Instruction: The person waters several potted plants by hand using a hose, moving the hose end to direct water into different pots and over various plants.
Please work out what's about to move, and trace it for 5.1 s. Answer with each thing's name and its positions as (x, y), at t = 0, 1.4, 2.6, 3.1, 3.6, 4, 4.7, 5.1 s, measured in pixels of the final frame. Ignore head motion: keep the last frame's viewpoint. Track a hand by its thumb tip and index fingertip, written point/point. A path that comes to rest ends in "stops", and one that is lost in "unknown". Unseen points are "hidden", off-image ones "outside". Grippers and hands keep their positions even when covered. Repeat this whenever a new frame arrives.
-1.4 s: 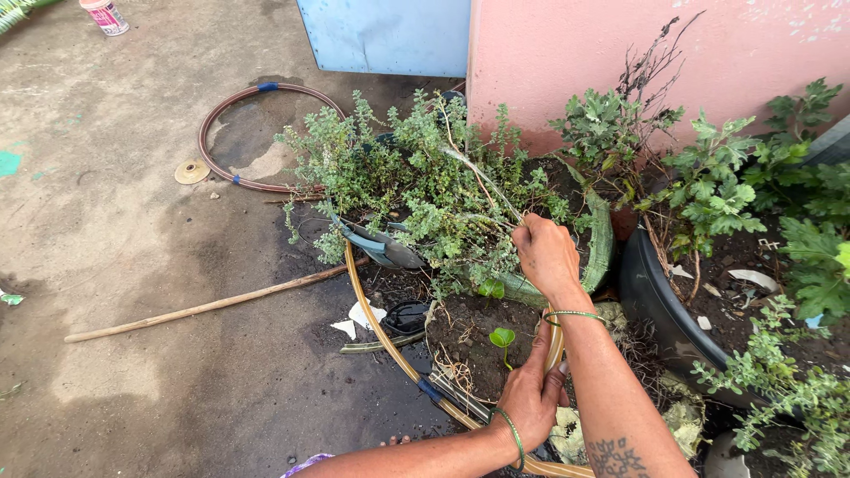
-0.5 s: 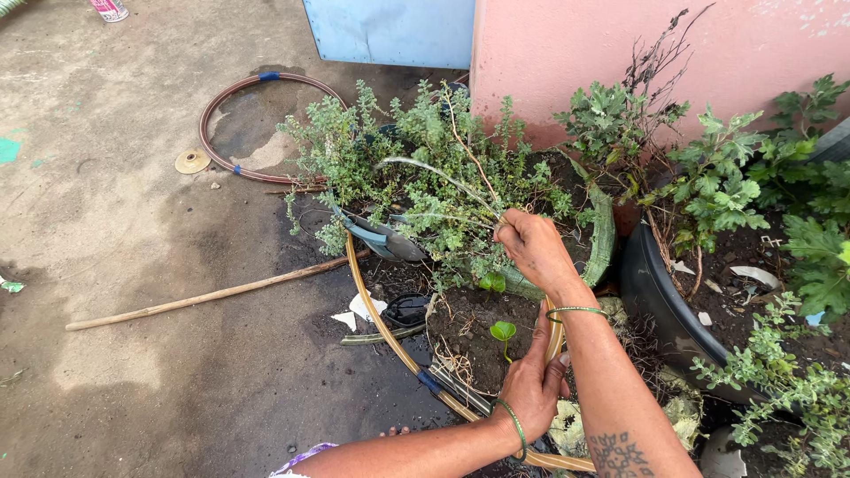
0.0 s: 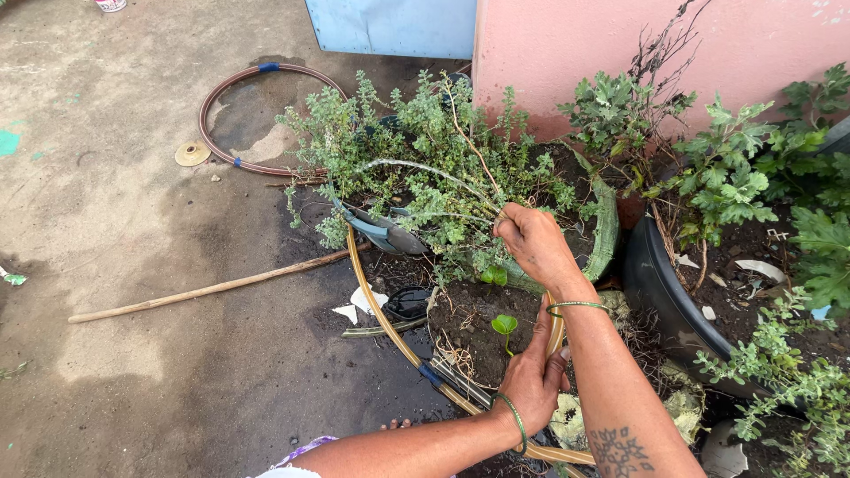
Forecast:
yellow striped garden hose: (555, 333) (553, 331) (552, 334) (553, 336) (603, 345) (628, 374) (628, 396) (630, 395)
left hand: (567, 351)/(537, 299) (566, 348)/(539, 299) (564, 352)/(534, 299) (565, 354)/(540, 300) (603, 373)/(590, 316) (617, 417)/(616, 347) (643, 432)/(636, 363) (648, 422)/(635, 356)
right hand: (500, 223)/(502, 234) (534, 212)/(535, 218) (494, 229)/(501, 239) (514, 229)/(515, 234) (591, 229)/(585, 238) (625, 257)/(614, 270) (614, 279)/(608, 287) (611, 273)/(611, 279)

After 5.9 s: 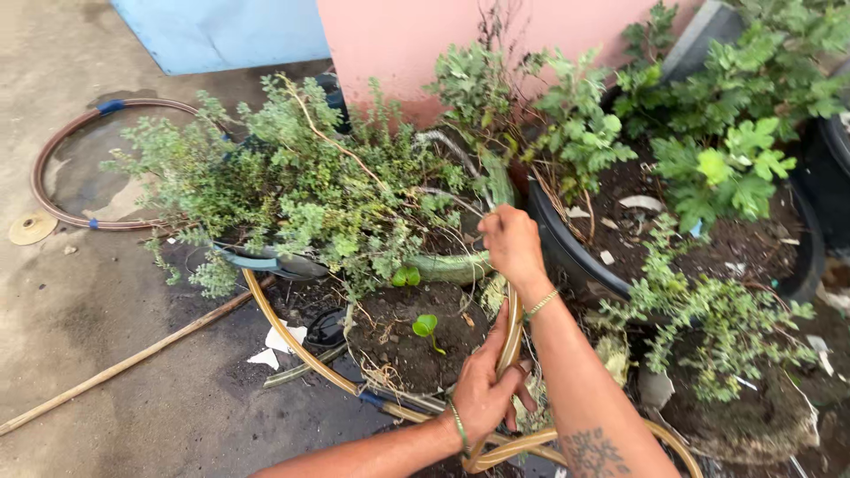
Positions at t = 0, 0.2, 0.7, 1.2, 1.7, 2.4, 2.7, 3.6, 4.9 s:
yellow striped garden hose: (511, 339) (499, 334) (492, 324) (493, 325) (495, 324) stops
left hand: (521, 368)/(506, 298) (509, 367)/(493, 297) (499, 336)/(480, 289) (509, 335)/(483, 290) (499, 335)/(482, 292) (503, 333)/(489, 286) (506, 335)/(487, 289) (503, 333)/(479, 284) (501, 333)/(488, 287)
right hand: (492, 215)/(487, 229) (481, 222)/(472, 236) (464, 228)/(458, 245) (467, 227)/(460, 244) (459, 241)/(457, 257) (465, 230)/(461, 249) (462, 240)/(460, 254) (449, 232)/(443, 251) (477, 232)/(472, 250)

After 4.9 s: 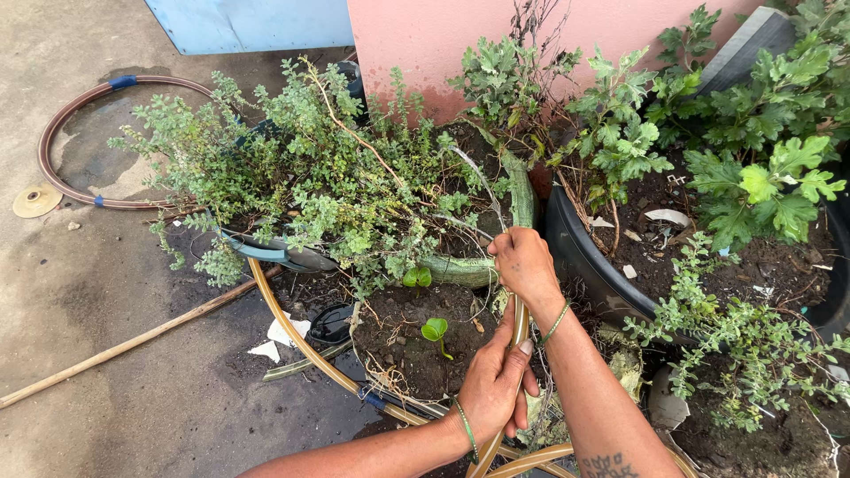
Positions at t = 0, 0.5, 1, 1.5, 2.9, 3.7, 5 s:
yellow striped garden hose: (519, 329) (520, 330) (514, 317) (518, 319) (517, 334) (507, 333) (501, 333)
left hand: (526, 346)/(512, 296) (527, 346)/(513, 299) (520, 331)/(512, 284) (526, 335)/(514, 287) (528, 351)/(516, 308) (518, 343)/(513, 309) (513, 342)/(495, 303)
right hand: (501, 237)/(494, 255) (504, 240)/(496, 258) (538, 215)/(519, 223) (523, 218)/(505, 229) (469, 244)/(465, 262) (461, 236)/(455, 255) (453, 239)/(448, 254)

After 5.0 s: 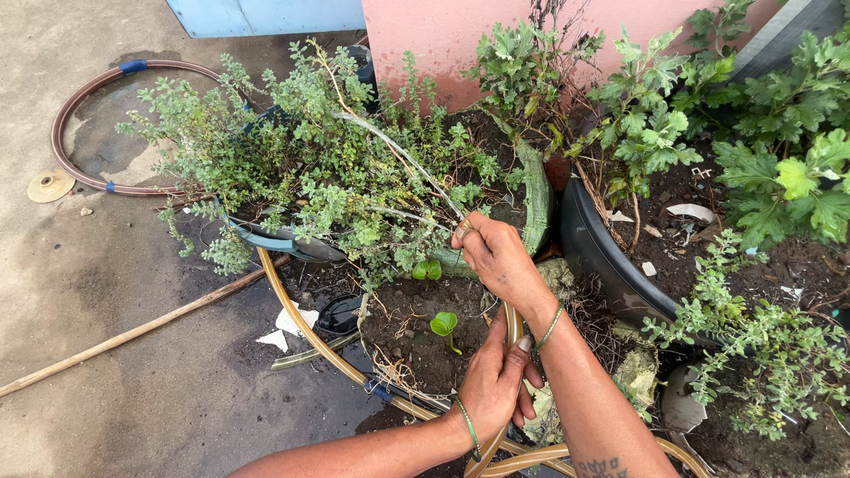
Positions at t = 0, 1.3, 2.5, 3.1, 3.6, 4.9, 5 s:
yellow striped garden hose: (513, 329) (484, 348) (443, 331) (421, 356) (401, 368) (406, 363) (409, 366)
left hand: (525, 340)/(507, 299) (427, 348)/(444, 360) (433, 406)/(431, 415) (428, 410)/(429, 414) (345, 348)/(361, 356) (368, 272)/(396, 263) (363, 278)/(390, 258)
right hand: (464, 231)/(459, 247) (449, 221)/(441, 239) (409, 217)/(398, 235) (397, 249)/(388, 261) (377, 251)/(365, 266) (381, 254)/(368, 270) (379, 255)/(365, 274)

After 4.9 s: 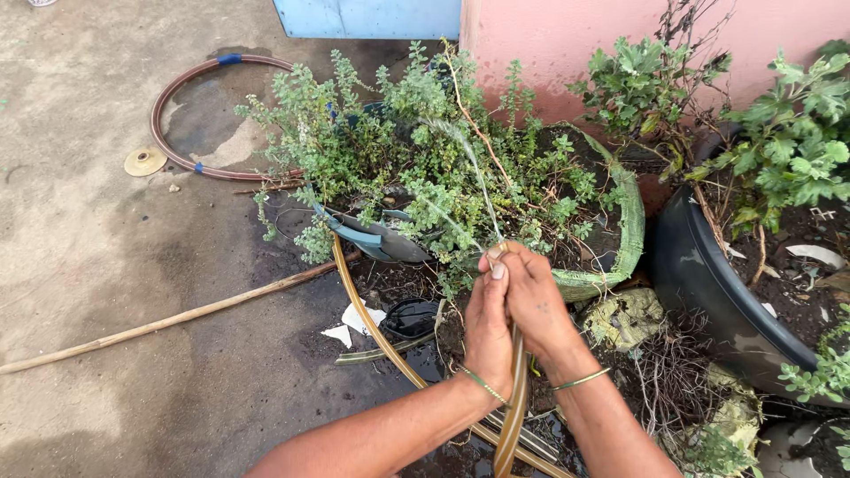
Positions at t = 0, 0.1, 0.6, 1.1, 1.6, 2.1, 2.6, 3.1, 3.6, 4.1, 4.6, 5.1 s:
yellow striped garden hose: (519, 372) (524, 375) (515, 383) (514, 395) (524, 377) (533, 372) (532, 373) (524, 395) (521, 411) (527, 438) (542, 472) outside
left hand: (494, 271)/(516, 267) (491, 276)/(512, 261) (478, 277)/(499, 268) (499, 272)/(516, 271) (491, 278)/(505, 270) (498, 284)/(500, 268) (500, 282)/(506, 268) (504, 281)/(515, 269) (519, 284)/(541, 294) (538, 312)/(563, 327) (571, 351)/(565, 367) (562, 376)/(549, 387)
right hand: (498, 255)/(484, 269) (498, 256)/(482, 273) (487, 259)/(472, 275) (504, 253)/(490, 265) (486, 255)/(478, 273) (482, 264)/(478, 286) (486, 264)/(481, 285) (507, 262)/(497, 277) (529, 273)/(515, 279) (539, 308)/(522, 313) (562, 338)/(543, 341) (559, 341)/(545, 346)

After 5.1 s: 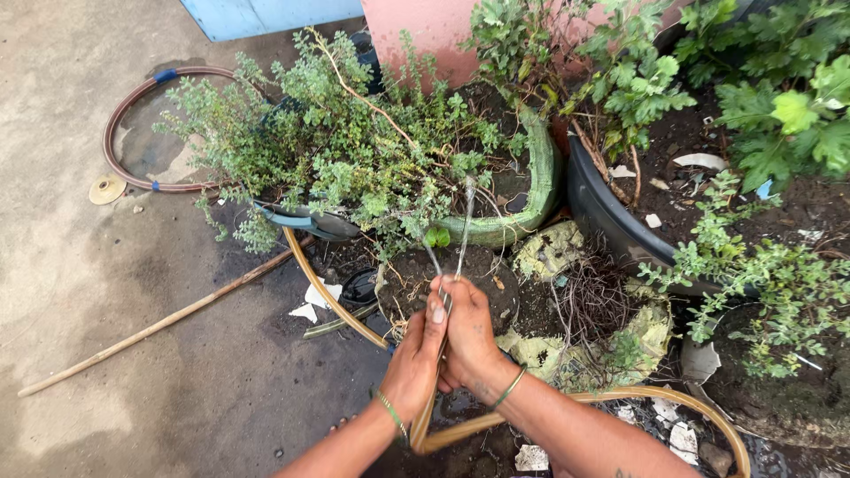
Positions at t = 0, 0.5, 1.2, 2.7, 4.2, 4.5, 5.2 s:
yellow striped garden hose: (425, 412) (409, 412) (402, 413) (397, 410) (395, 406) (396, 407) (406, 388)
left hand: (432, 310)/(444, 323) (433, 304)/(435, 323) (434, 305)/(434, 318) (430, 307)/(428, 324) (423, 307)/(421, 316) (423, 302)/(422, 307) (417, 301)/(434, 306)
right hand: (446, 283)/(436, 289) (436, 275)/(425, 280) (437, 273)/(427, 278) (423, 272)/(413, 278) (411, 266)/(403, 277) (425, 270)/(411, 280) (418, 273)/(405, 279)

